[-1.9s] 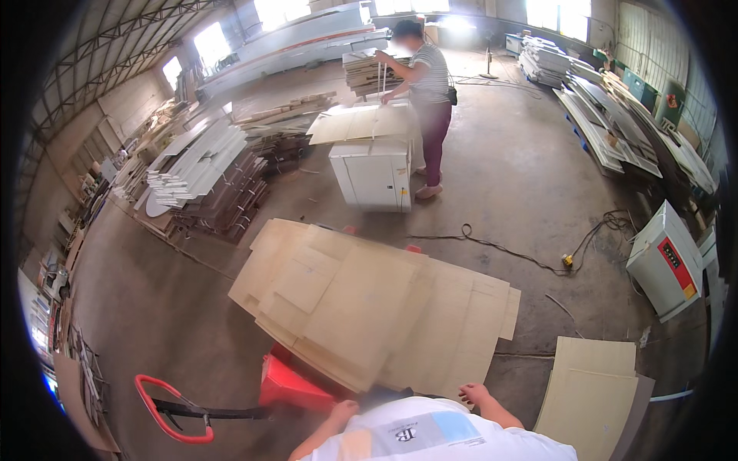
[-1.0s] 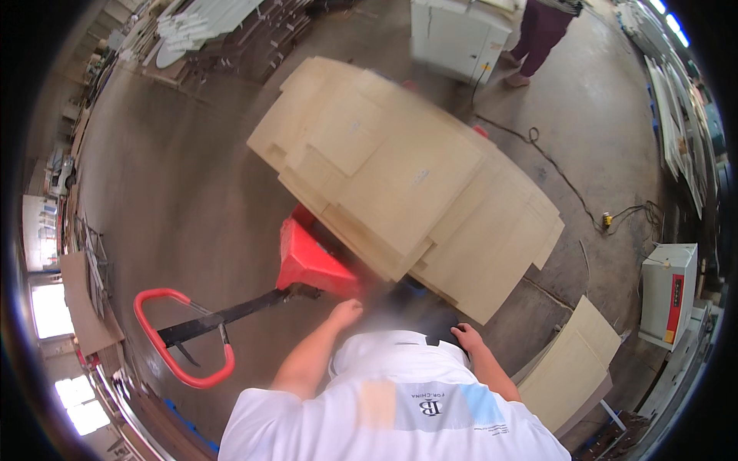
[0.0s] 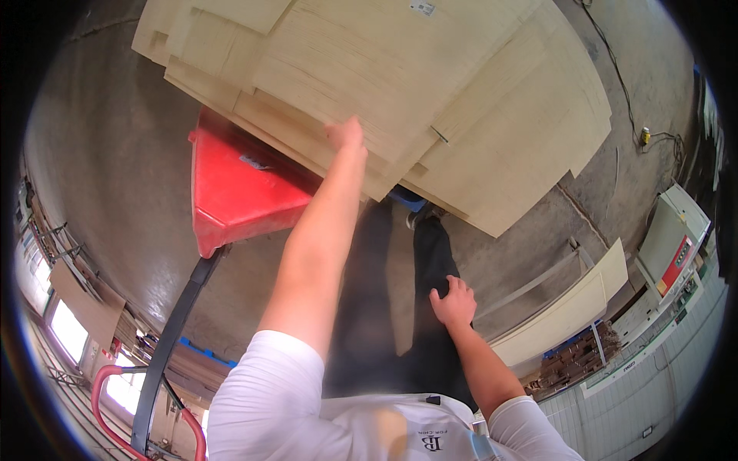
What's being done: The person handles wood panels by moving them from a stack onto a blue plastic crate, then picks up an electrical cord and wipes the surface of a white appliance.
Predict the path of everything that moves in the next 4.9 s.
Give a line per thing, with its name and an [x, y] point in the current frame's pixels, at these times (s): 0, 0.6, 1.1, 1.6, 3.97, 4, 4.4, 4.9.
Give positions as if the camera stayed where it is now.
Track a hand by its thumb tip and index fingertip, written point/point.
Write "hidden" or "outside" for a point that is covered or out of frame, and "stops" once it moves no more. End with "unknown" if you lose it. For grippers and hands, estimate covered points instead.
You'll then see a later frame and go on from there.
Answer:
plywood panel with white label: [381, 58] [443, 69] [429, 100] [477, 105] [455, 90] [456, 89] [479, 72] [479, 72]
bunch of small plywood panels: [231, 35] [231, 35] [231, 35] [231, 35] [236, 25] [235, 24] [254, 22] [362, 23]
left hand: [351, 114]/[335, 121] [449, 170]/[450, 176] [404, 220]/[404, 217] [359, 165]/[352, 157] [249, 82]/[240, 93] [249, 84]/[239, 95] [330, 143]/[322, 150] [394, 215]/[395, 216]
right hand: [437, 291]/[452, 276] [449, 285]/[461, 272] [483, 206]/[473, 206] [529, 202]/[521, 203] [437, 205]/[438, 201] [435, 202]/[436, 199] [380, 83]/[395, 85] [425, 108]/[439, 112]

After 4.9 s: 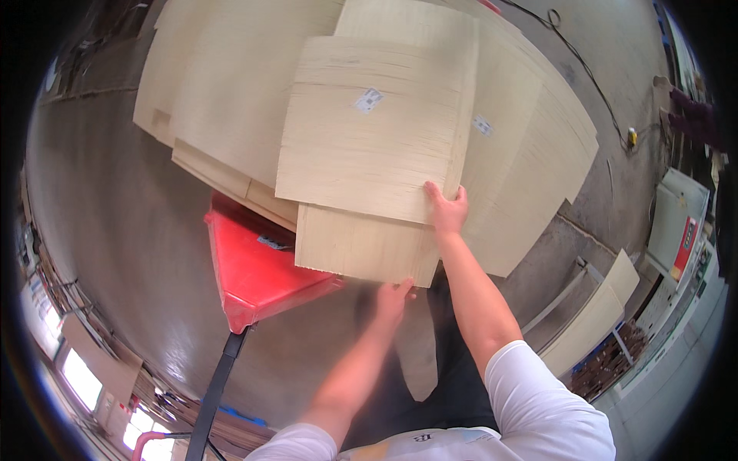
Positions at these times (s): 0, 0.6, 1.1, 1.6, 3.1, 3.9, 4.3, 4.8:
plywood panel with white label: [498, 138] [504, 164] [494, 144] [481, 138] [359, 155] hidden hidden hidden
bunch of small plywood panels: [378, 138] [427, 146] [404, 151] [373, 140] [345, 154] hidden hidden hidden
left hand: [411, 280]/[411, 280] [395, 251]/[395, 257] [334, 250]/[349, 239] [299, 221]/[302, 219] [207, 323]/[198, 302] unknown
right hand: [430, 183]/[443, 183] [472, 198]/[490, 212] [440, 219]/[438, 229] [455, 149]/[460, 168] [455, 207]/[450, 205] unknown

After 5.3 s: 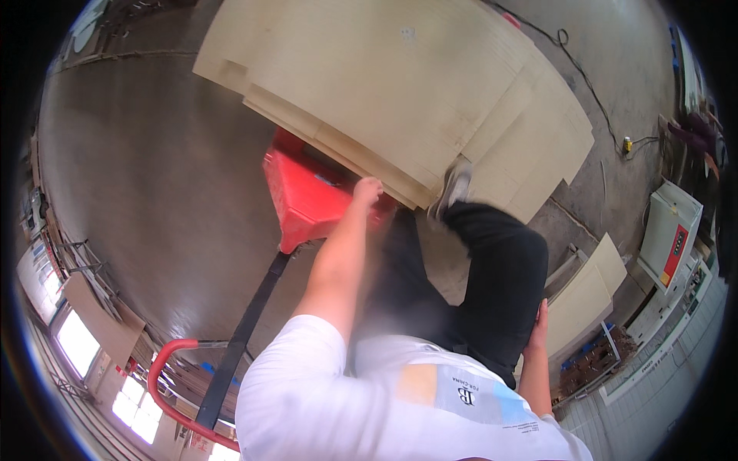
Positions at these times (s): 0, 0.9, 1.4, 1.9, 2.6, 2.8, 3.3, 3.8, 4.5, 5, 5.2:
large plywood panel: [369, 81] [387, 95] [431, 210] [528, 272] [563, 310] [563, 310] [563, 310] [563, 310] [563, 310] hidden hidden
large plywood panel: hidden hidden [489, 125] [489, 125] [489, 125] [489, 125] [395, 119] [430, 131] [526, 301] [568, 345] [577, 320]
left hand: [380, 182]/[381, 182] [399, 193]/[395, 200] [417, 299]/[426, 298] [477, 324]/[480, 313] [495, 303]/[496, 299] [422, 245]/[425, 247] [395, 170]/[387, 171] [423, 200]/[422, 204] [423, 305]/[426, 282] [557, 348]/[559, 345] [572, 332]/[571, 334]
right hand: [543, 300]/[522, 292] [472, 309]/[469, 301] [498, 303]/[498, 293] [513, 373]/[512, 367] [509, 343]/[505, 341] [494, 328]/[490, 326] [468, 306]/[465, 304] [468, 267]/[467, 260] [528, 354]/[527, 354] [495, 421]/[498, 417] [494, 394]/[495, 390]

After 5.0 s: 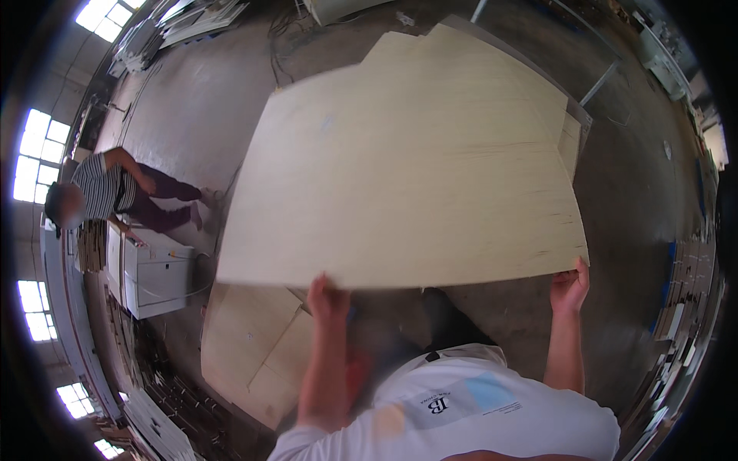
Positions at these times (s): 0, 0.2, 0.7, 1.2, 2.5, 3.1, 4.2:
large plywood panel: [404, 173] [418, 123] [433, 121] stops
medium plywood panel: hidden hidden [295, 337] [295, 337] [277, 330] [280, 308] [297, 291]
left hand: [321, 277]/[327, 266] [367, 191]/[368, 193] [396, 318]/[395, 312] [355, 354]/[356, 350] [337, 320]/[340, 318] [322, 384]/[324, 382] [304, 392]/[306, 397]
right hand: [578, 259]/[572, 251] [558, 233]/[553, 229] [441, 255]/[440, 256] [393, 298]/[403, 295] [355, 304]/[357, 291] [303, 281]/[312, 274] [321, 280]/[327, 275]

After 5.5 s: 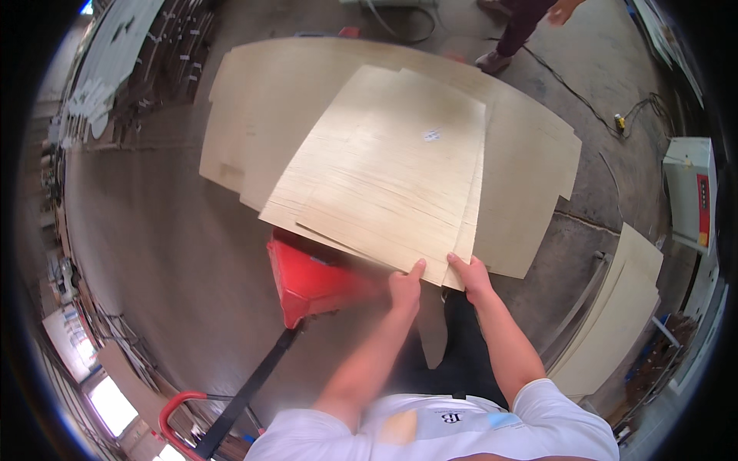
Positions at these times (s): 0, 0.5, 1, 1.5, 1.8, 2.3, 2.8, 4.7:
medium plywood panel: [386, 179] [416, 57] outside [501, 31] hidden hidden hidden hidden
medium plywood panel: [381, 171] [407, 48] outside [495, 28] hidden hidden hidden hidden
large plywood panel: [288, 115] [288, 115] [288, 115] [288, 115] [288, 115] [359, 177] [349, 217] [608, 322]
left hand: [422, 258]/[421, 262] [503, 62]/[495, 77] outside [395, 174]/[401, 171] [396, 283]/[398, 284] [393, 256]/[392, 259] [423, 310]/[420, 310] [481, 348]/[477, 339]
right hand: [452, 255]/[451, 256] [530, 255]/[517, 257] [504, 345]/[501, 349] [493, 338]/[496, 332] [479, 353]/[488, 333] [482, 325]/[489, 312] [457, 298]/[454, 298] [520, 389]/[517, 385]

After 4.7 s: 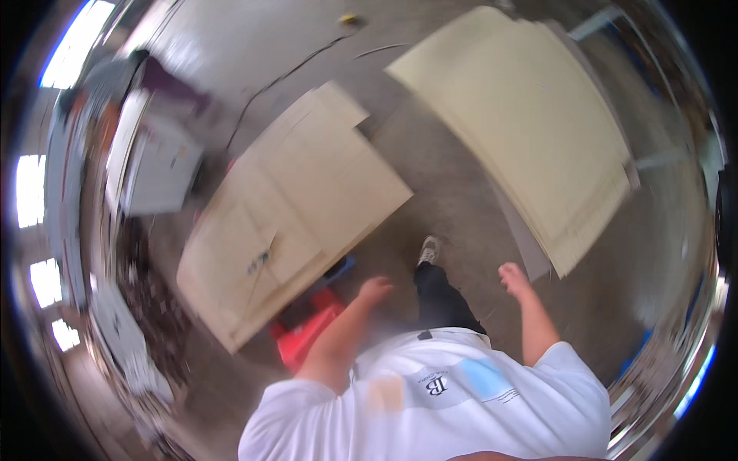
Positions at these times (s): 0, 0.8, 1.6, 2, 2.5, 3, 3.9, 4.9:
small plywood panel with colorful stickers: [244, 236] [244, 236] [257, 245] [254, 253] [272, 269] [277, 273] [275, 278] [270, 329]
plain plywood panel: hidden hidden hidden hidden [210, 252] [210, 252] [210, 252] [239, 274]
left hand: [392, 285]/[389, 282] [331, 290]/[335, 288] [278, 253]/[283, 252] [283, 262]/[284, 260] [309, 294]/[316, 288] [316, 298]/[325, 291] [311, 313]/[318, 308] [314, 369]/[321, 363]
right hand: [501, 269]/[504, 266] [401, 310]/[421, 283] [355, 284]/[353, 271] [353, 281]/[353, 271] [355, 281]/[359, 271] [362, 263]/[366, 257] [302, 240]/[308, 239] [284, 230]/[289, 218]

